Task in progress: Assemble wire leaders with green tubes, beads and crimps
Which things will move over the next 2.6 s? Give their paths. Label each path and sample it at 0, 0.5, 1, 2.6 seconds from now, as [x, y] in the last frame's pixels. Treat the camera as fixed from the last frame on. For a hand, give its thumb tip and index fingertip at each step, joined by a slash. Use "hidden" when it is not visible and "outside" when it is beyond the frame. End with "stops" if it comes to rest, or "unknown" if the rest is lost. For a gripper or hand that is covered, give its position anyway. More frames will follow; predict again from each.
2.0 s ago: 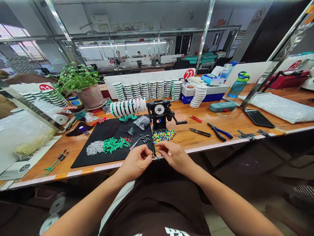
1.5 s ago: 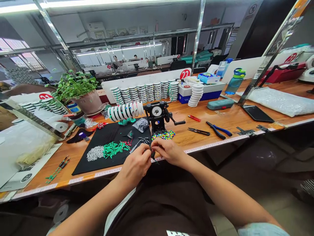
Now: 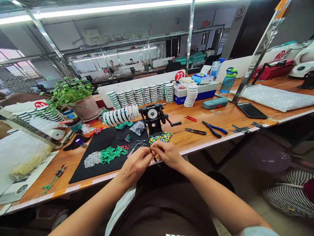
wire leader with green tubes and beads: [154, 157] [155, 156] [153, 161] [159, 147]
right hand: [152, 148]/[151, 151] [154, 146]/[154, 148] [157, 161]/[153, 164] [149, 140]/[151, 141]

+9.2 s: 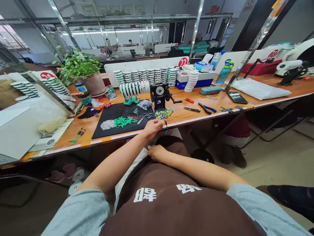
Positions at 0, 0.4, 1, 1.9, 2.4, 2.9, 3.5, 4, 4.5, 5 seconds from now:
wire leader with green tubes and beads: [165, 124] [167, 117] [168, 119] [171, 111] [168, 114] [165, 116] [162, 119] [159, 109] [160, 113] [161, 119]
left hand: [165, 120]/[163, 123] [165, 112]/[165, 113] [167, 114]/[167, 115] [171, 108]/[168, 111] unknown
right hand: [150, 153]/[147, 154] [132, 178]/[118, 170] [149, 154]/[145, 149] [140, 149]/[135, 152] [169, 140]/[169, 142] [168, 114]/[166, 115] [165, 120]/[160, 120] [154, 105]/[156, 102] [164, 115]/[164, 116] [163, 120]/[161, 119]

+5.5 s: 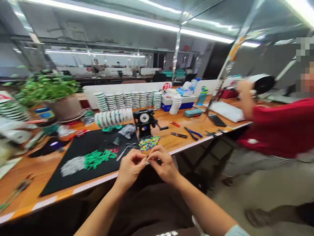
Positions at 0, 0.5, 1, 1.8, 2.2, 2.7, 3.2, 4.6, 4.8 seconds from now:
wire leader with green tubes and beads: [147, 161] [142, 157] [144, 162] [145, 162] [143, 163] [142, 163] [142, 160] [147, 162] [146, 163]
small black thread snips: [179, 135] [179, 135] [179, 135] [179, 135] [179, 135] [179, 135] [176, 135] [170, 145] [175, 138]
right hand: [147, 160]/[145, 163] [142, 155]/[143, 153] [146, 162]/[147, 164] [148, 160]/[147, 163] [146, 162]/[145, 165] [147, 162]/[146, 166] [179, 135]/[176, 136] [169, 147]/[169, 149] [174, 138]/[173, 138]

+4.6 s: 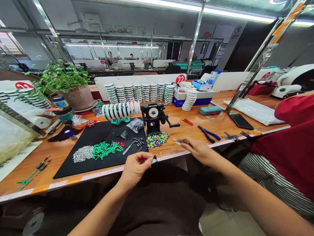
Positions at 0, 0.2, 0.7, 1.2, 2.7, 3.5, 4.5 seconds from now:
small black thread snips: [183, 144] [188, 136] stops
right hand: [181, 146]/[180, 147] [186, 136]/[186, 135] [156, 162]/[152, 165] [151, 166]/[152, 164] [154, 161]/[155, 161] [155, 160]/[155, 162] [154, 160]/[152, 161]

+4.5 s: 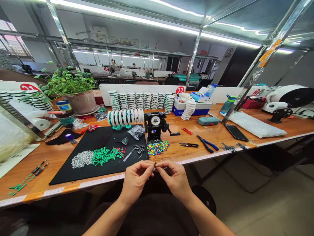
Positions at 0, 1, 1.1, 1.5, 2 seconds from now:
left hand: [156, 167]/[156, 170] [155, 166]/[154, 170] [155, 165]/[153, 170] [155, 162]/[152, 169] [152, 165]/[150, 171]
right hand: [157, 167]/[155, 168] [154, 166]/[152, 166] [153, 163]/[155, 167] [159, 159]/[158, 159] [153, 165]/[150, 165]

